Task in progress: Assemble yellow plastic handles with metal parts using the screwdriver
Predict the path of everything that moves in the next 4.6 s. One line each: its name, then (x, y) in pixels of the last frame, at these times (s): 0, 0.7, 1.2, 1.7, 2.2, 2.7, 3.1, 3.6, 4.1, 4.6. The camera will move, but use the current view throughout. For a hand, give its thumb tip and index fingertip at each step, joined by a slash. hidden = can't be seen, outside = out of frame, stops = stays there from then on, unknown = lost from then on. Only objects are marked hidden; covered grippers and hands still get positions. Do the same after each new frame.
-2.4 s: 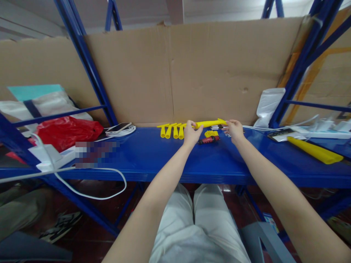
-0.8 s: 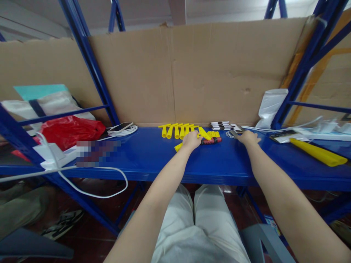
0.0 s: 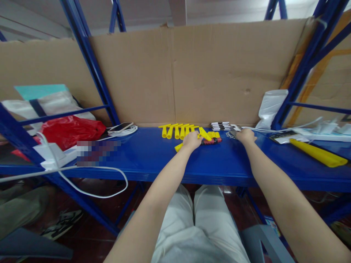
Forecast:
metal scraper blade: (221, 133) (208, 131) (207, 130) (206, 130) (207, 130) (207, 130) (209, 130) (210, 129) (212, 131) (217, 136)
left hand: (202, 137)/(199, 135) (202, 137)/(200, 130) (203, 135)/(202, 128) (204, 136)/(207, 129) (203, 135)/(207, 128) (202, 134)/(207, 128) (204, 135)/(208, 129) (204, 135)/(209, 128) (207, 136)/(211, 129) (211, 139)/(216, 133)

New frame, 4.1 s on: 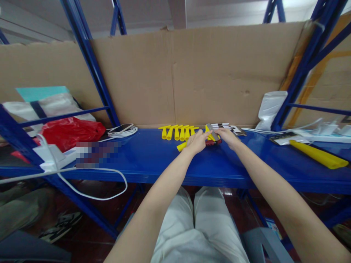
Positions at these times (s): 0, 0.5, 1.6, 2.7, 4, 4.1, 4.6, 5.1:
left hand: (206, 137)/(211, 131) (211, 141)/(216, 135) (204, 139)/(207, 133) (204, 138)/(207, 133) (211, 142)/(210, 135) (211, 142)/(210, 135) (211, 141)/(214, 138) (207, 138)/(210, 135)
right hand: (213, 130)/(214, 134) (214, 131)/(215, 135) (216, 138)/(220, 141) (226, 136)/(226, 137) (211, 129)/(216, 132) (211, 129)/(216, 132) (210, 130)/(218, 133) (213, 130)/(214, 133)

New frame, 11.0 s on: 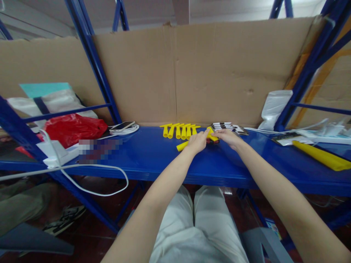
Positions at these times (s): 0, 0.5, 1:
yellow plastic scraper handle: (195, 140) (193, 139) (194, 132)
yellow plastic clamp plate: (212, 134) (210, 132) (197, 115)
left hand: (204, 138)/(209, 129) (201, 135)/(206, 127) (201, 121)/(201, 122)
right hand: (207, 134)/(212, 137) (234, 135)/(232, 135) (236, 137)/(234, 139)

